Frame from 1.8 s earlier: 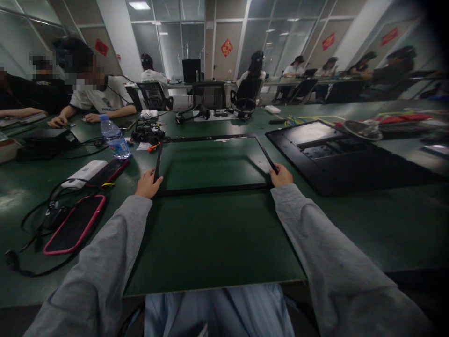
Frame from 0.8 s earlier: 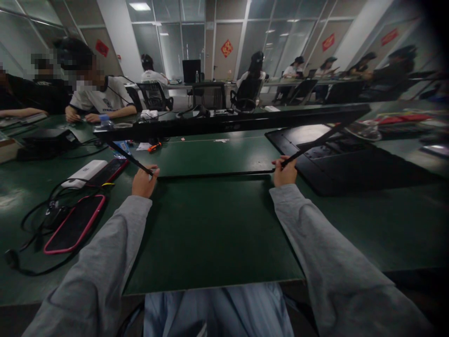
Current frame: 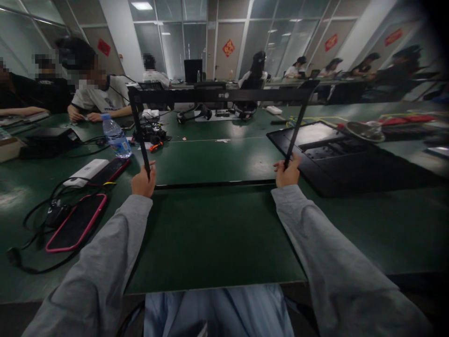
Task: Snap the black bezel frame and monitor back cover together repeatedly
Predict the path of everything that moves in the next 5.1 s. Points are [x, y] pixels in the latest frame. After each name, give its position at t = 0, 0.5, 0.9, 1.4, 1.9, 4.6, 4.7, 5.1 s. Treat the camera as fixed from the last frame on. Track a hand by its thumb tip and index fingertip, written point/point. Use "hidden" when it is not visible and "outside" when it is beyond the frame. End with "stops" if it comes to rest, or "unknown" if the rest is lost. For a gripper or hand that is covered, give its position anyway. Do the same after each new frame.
black monitor bezel frame: [217, 139] [213, 165] [212, 171] [213, 171] [214, 168] [210, 120] [211, 122] [217, 137]
black monitor back cover: [342, 157] [342, 157] [342, 157] [342, 157] [342, 157] hidden [258, 155] [215, 163]
left hand: [153, 167]/[152, 163] [161, 176]/[159, 176] [160, 176]/[159, 173] [160, 176]/[160, 170] [182, 188]/[180, 179] [167, 170]/[163, 168] [167, 170]/[163, 168] [172, 174]/[166, 171]
right hand: [280, 164]/[288, 152] [270, 170]/[271, 167] [273, 171]/[266, 169] [270, 174]/[265, 169] [274, 173]/[269, 169] unknown

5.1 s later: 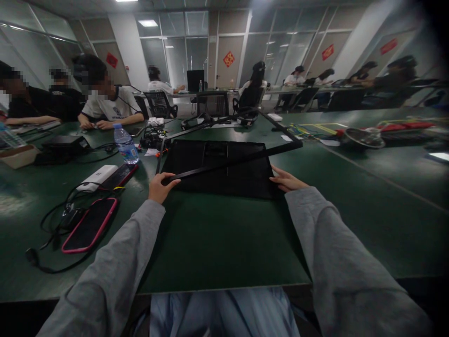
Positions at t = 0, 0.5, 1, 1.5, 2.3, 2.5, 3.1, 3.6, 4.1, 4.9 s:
black monitor bezel frame: [221, 145] [222, 149] [220, 161] [219, 164] [219, 165] [219, 165] [219, 164] [219, 167] stops
left hand: [179, 180]/[173, 177] [179, 181]/[175, 178] [186, 190]/[181, 186] [184, 193]/[181, 188] [162, 179]/[159, 174] [166, 180]/[162, 178] [163, 181]/[160, 178] [166, 183]/[160, 178] [167, 182]/[160, 178] [166, 182]/[160, 174]
right hand: [268, 179]/[264, 167] [291, 157]/[285, 161] [276, 170]/[276, 160] [272, 172]/[273, 164] stops

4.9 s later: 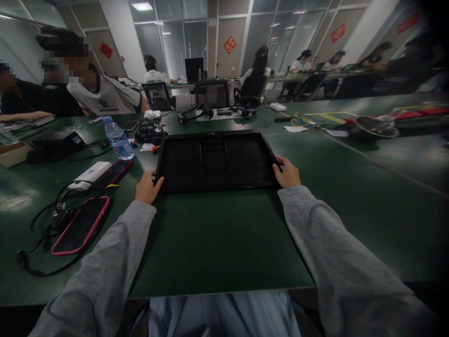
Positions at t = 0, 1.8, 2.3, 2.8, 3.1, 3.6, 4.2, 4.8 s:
left hand: [161, 178]/[155, 171] [199, 183]/[195, 173] [196, 181]/[193, 173] [163, 171]/[154, 165] [162, 174]/[157, 168] [160, 175]/[158, 168] [170, 172]/[163, 161] [186, 180]/[187, 171]

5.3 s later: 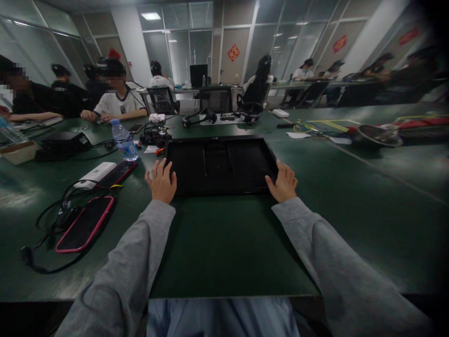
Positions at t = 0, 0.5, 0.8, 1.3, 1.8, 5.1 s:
black monitor bezel frame: [221, 166] [221, 166] [222, 166] [222, 166] [220, 167] [331, 125]
black monitor back cover: [221, 167] [221, 167] [222, 167] [222, 166] [219, 167] [352, 160]
left hand: [174, 174]/[173, 164] [168, 175]/[163, 166] [168, 176]/[163, 167] [168, 176]/[163, 167] [165, 175]/[160, 168] [167, 175]/[164, 169]
right hand: [267, 176]/[277, 160] [276, 176]/[281, 166] [277, 177]/[280, 167] [280, 179]/[279, 167] [274, 183]/[277, 175] [330, 157]/[360, 140]

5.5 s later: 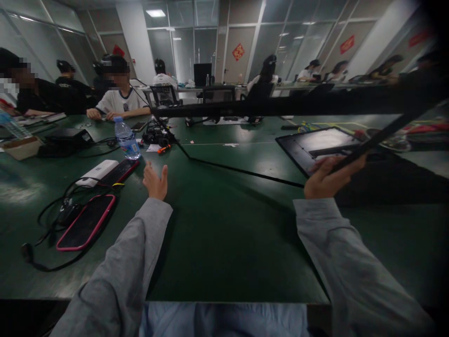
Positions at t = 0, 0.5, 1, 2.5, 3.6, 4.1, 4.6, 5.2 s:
black monitor bezel frame: [267, 140] [241, 152] [236, 147] [226, 164] [224, 175] [224, 175] [234, 144] [227, 157]
left hand: [164, 167]/[148, 159] [168, 164]/[173, 170] [171, 165]/[174, 174] [170, 174]/[169, 172] [171, 180]/[171, 175] [169, 180]/[171, 174] [163, 169]/[157, 158] [165, 171]/[163, 163]
right hand: [332, 161]/[360, 145] [311, 163]/[325, 152] [293, 168]/[299, 162] [286, 175]/[287, 169] [281, 180]/[281, 176] [282, 181]/[281, 178] [297, 168]/[301, 159] [288, 172]/[291, 163]

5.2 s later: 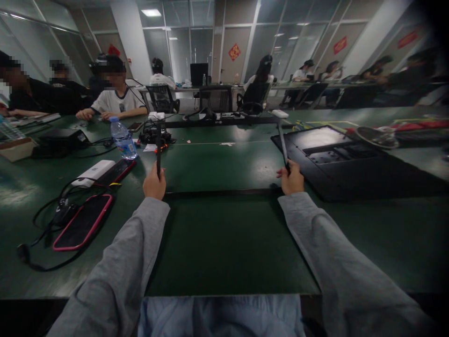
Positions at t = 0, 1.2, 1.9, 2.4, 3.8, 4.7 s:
black monitor bezel frame: [222, 156] [224, 153] [226, 150] [225, 151] [221, 171] [223, 149]
left hand: [162, 171]/[160, 163] [160, 168]/[157, 158] [160, 168]/[155, 158] [161, 168]/[157, 159] [168, 179]/[168, 175] [158, 167]/[150, 156]
right hand: [282, 170]/[285, 161] [287, 167]/[289, 162] [290, 165]/[293, 160] [288, 167]/[290, 161] [278, 175]/[278, 174] [286, 166]/[291, 156]

